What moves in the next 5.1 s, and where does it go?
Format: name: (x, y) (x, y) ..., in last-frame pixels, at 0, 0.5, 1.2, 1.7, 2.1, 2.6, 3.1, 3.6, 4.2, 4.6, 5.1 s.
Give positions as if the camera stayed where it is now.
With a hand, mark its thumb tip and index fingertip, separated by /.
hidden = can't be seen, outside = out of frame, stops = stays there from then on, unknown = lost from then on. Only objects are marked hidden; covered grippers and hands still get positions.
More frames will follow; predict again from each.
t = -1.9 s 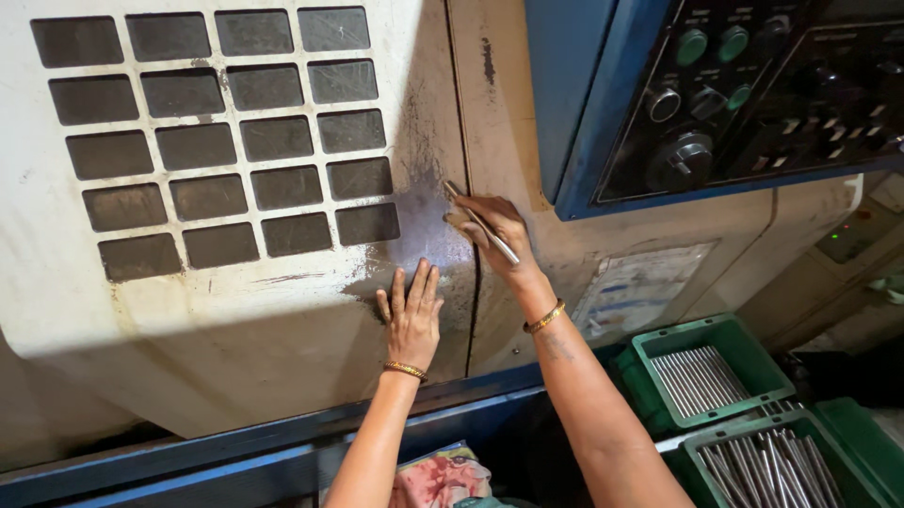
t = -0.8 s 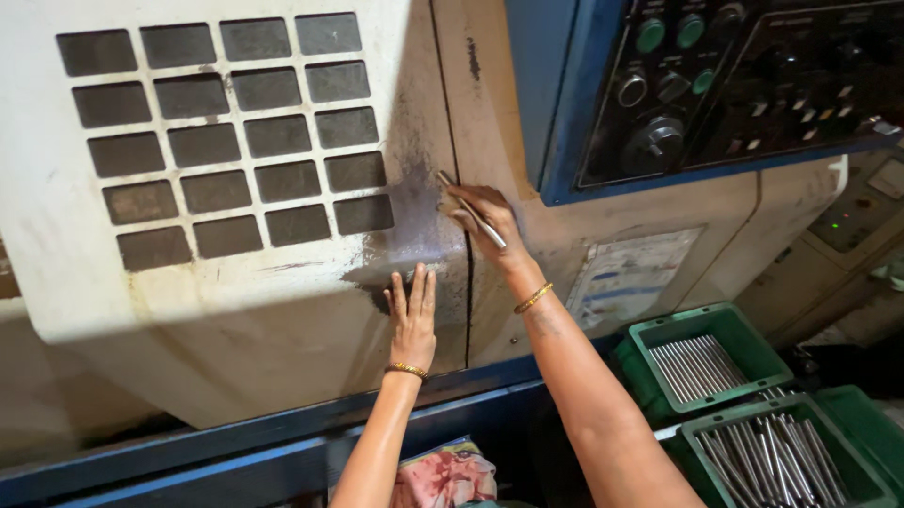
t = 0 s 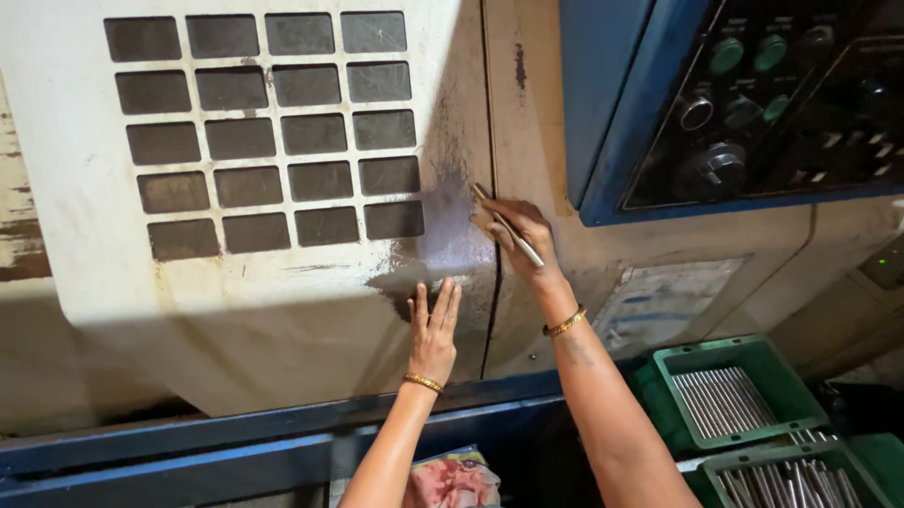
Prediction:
white sliding machine door with window grid: (292, 229) (292, 229) (292, 229) (292, 229) (292, 229) (292, 229) (292, 229) (292, 229) (292, 229) (289, 230) (257, 232)
steel rod: (508, 227) (511, 226) (479, 222) (469, 204) (471, 206) (474, 209) (485, 210) (499, 215) (491, 218) (504, 212) (521, 207)
left hand: (437, 328)/(459, 287) (442, 327)/(459, 291) (457, 231)/(440, 218) (433, 224)/(423, 210) (429, 233)/(431, 218) (420, 247)/(435, 229) (426, 239)/(438, 225) (438, 231)/(440, 215) (450, 280)/(458, 257) (437, 318)/(463, 282) (402, 321)/(429, 283)
right hand: (483, 226)/(489, 203) (488, 224)/(495, 198) (492, 227)/(487, 215) (509, 196)/(511, 178) (510, 191)/(515, 168) (507, 188)/(510, 162) (510, 206)/(507, 188) (484, 218)/(473, 209) (473, 217)/(472, 197) (486, 211)/(486, 192) (502, 201)/(501, 188)

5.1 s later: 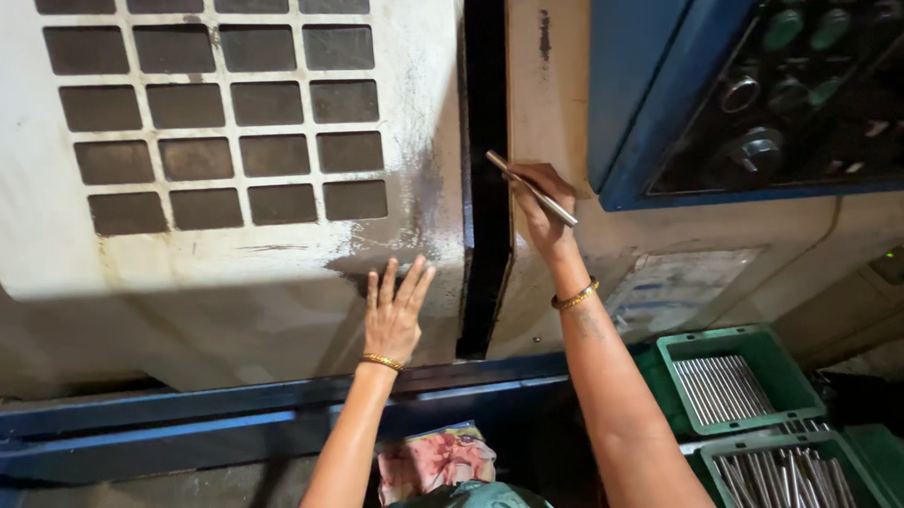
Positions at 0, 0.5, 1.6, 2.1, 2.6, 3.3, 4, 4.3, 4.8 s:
white sliding machine door with window grid: (246, 206) (156, 206) (111, 239) (105, 246) stops
steel rod: (533, 189) (539, 186) (372, 217) (379, 222) (369, 221) hidden hidden hidden hidden
left hand: (400, 305)/(430, 267) (329, 305)/(351, 269) (293, 337)/(305, 307) (289, 346)/(302, 317) stops
right hand: (513, 182)/(512, 167) (520, 182)/(520, 166) (359, 191)/(351, 186) (414, 179)/(384, 184) (389, 181)/(369, 194) (364, 180)/(350, 200) (345, 202)/(347, 196) (359, 200)/(320, 210) (331, 214)/(360, 191)

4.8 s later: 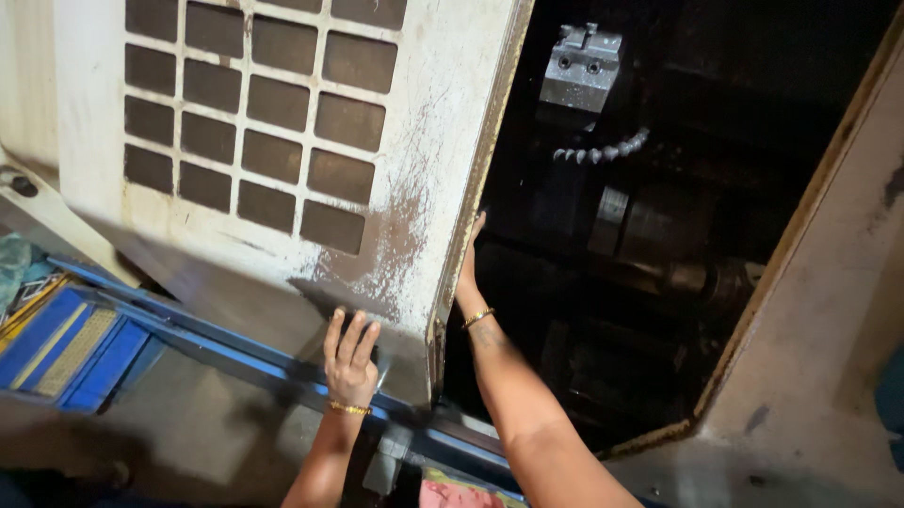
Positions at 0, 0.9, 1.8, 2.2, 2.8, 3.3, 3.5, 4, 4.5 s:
white sliding machine door with window grid: (234, 193) (265, 180) (267, 175) (281, 188) (296, 195) stops
machined steel rod: hidden (512, 301) outside (844, 368) outside (467, 457) (464, 437) (455, 486) (459, 490)
left hand: (355, 343)/(376, 324) (381, 313)/(401, 289) (379, 320)/(395, 291) (408, 329)/(426, 311) (435, 353)/(462, 342) (395, 429)/(405, 388) (425, 451)/(435, 409) outside/(450, 478) (445, 482)/(456, 481)
right hand: (449, 223)/(487, 207) (494, 296)/(497, 306) outside (788, 346)/outside outside (477, 484)/(471, 450) (459, 456)/(462, 445) (453, 481)/(453, 466) (461, 484)/(458, 475)

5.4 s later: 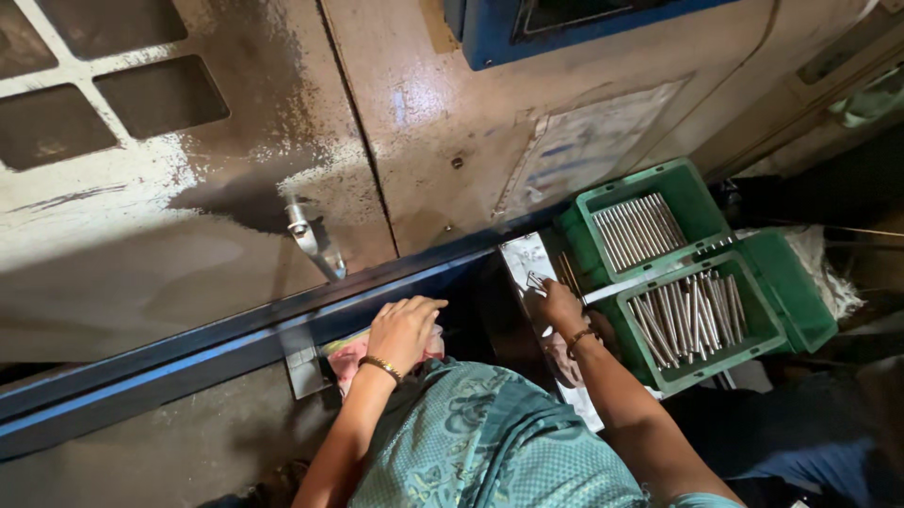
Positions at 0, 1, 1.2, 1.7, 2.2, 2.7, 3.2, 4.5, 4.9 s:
machined steel rod: hidden (436, 290) (434, 263) (407, 301) (409, 302) (416, 306) (461, 282) (623, 219) (615, 232)
small flat metal gauge: (537, 284) (429, 302) (409, 287) (402, 292) (406, 293) (394, 296) (453, 305) hidden hidden
left hand: (436, 315)/(442, 307) (421, 277)/(437, 279) (397, 271)/(414, 283) (392, 265)/(406, 289) (396, 268)/(408, 294) (378, 264)/(395, 292) (436, 306)/(432, 308) (552, 288)/(577, 281) (582, 287)/(619, 267)
right hand: (527, 289)/(538, 284) (443, 301)/(435, 285) (438, 278)/(438, 265) (422, 304)/(420, 299) (422, 302)/(422, 300) (430, 307)/(428, 307) (453, 298)/(455, 293) (606, 206)/(616, 193) (603, 226)/(600, 220)

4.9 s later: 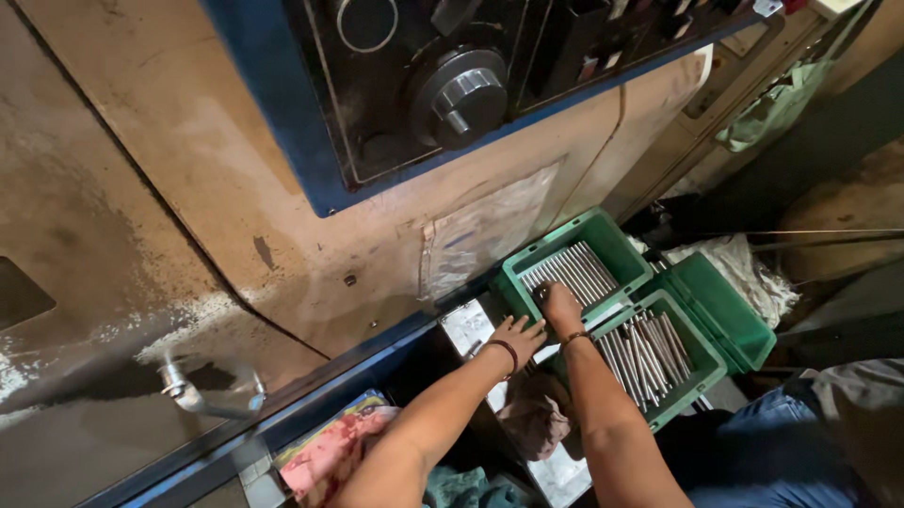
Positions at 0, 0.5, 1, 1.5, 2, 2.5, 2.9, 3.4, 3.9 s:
pinkish-brown rag: (534, 421) (528, 421) (477, 384) (417, 367) (379, 450) (371, 422) (381, 375) (410, 391) (445, 449)
left hand: (524, 355)/(555, 328) (487, 388)/(499, 371) (410, 406)/(416, 383) (373, 399)/(372, 371) (385, 368)/(391, 332) (379, 334)/(388, 332) (418, 327)/(406, 314) (434, 361)/(436, 342) (459, 396)/(470, 383)
right hand: (531, 290)/(528, 283) (501, 419)/(499, 380) (499, 335)/(489, 330) (443, 312)/(439, 319) (393, 377)/(366, 379) (382, 367)/(371, 341) (387, 382)/(408, 314) (513, 345)/(501, 325) (592, 366)/(624, 360)

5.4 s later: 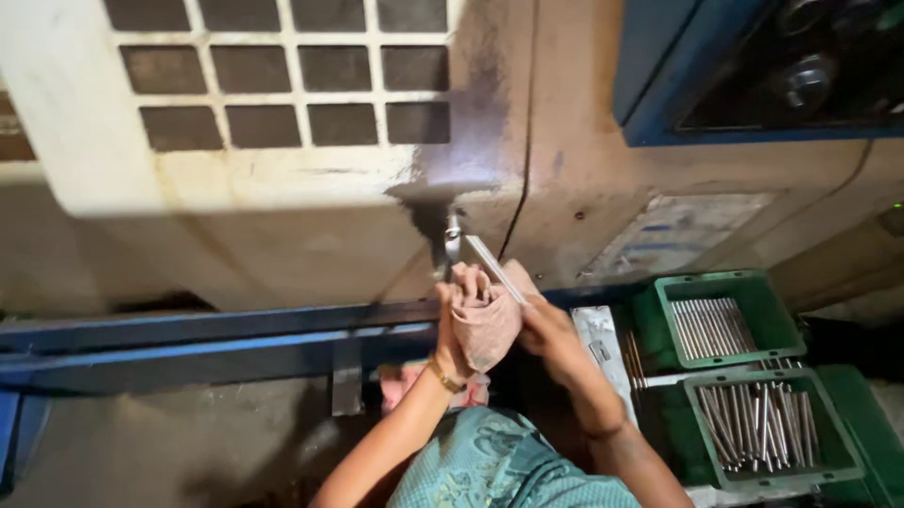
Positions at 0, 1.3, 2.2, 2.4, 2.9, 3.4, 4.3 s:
pinkish-brown rag: (484, 317) (417, 326) (406, 360) (423, 361) (431, 368) (500, 384) (476, 354)
steel rod: (496, 270) (352, 284) (417, 326) (434, 315) (515, 300) (499, 354) (522, 335)
left hand: (476, 286)/(495, 283) (380, 307)/(383, 306) (422, 358)/(412, 324) (429, 348)/(411, 335) (447, 362)/(444, 349) (505, 366)/(505, 341) (475, 333)/(499, 309)
right hand: (525, 308)/(513, 305) (405, 339)/(403, 312) (393, 336)/(385, 318) (438, 314)/(418, 317) (565, 265)/(549, 260) (501, 302)/(478, 312) (509, 326)/(497, 316)

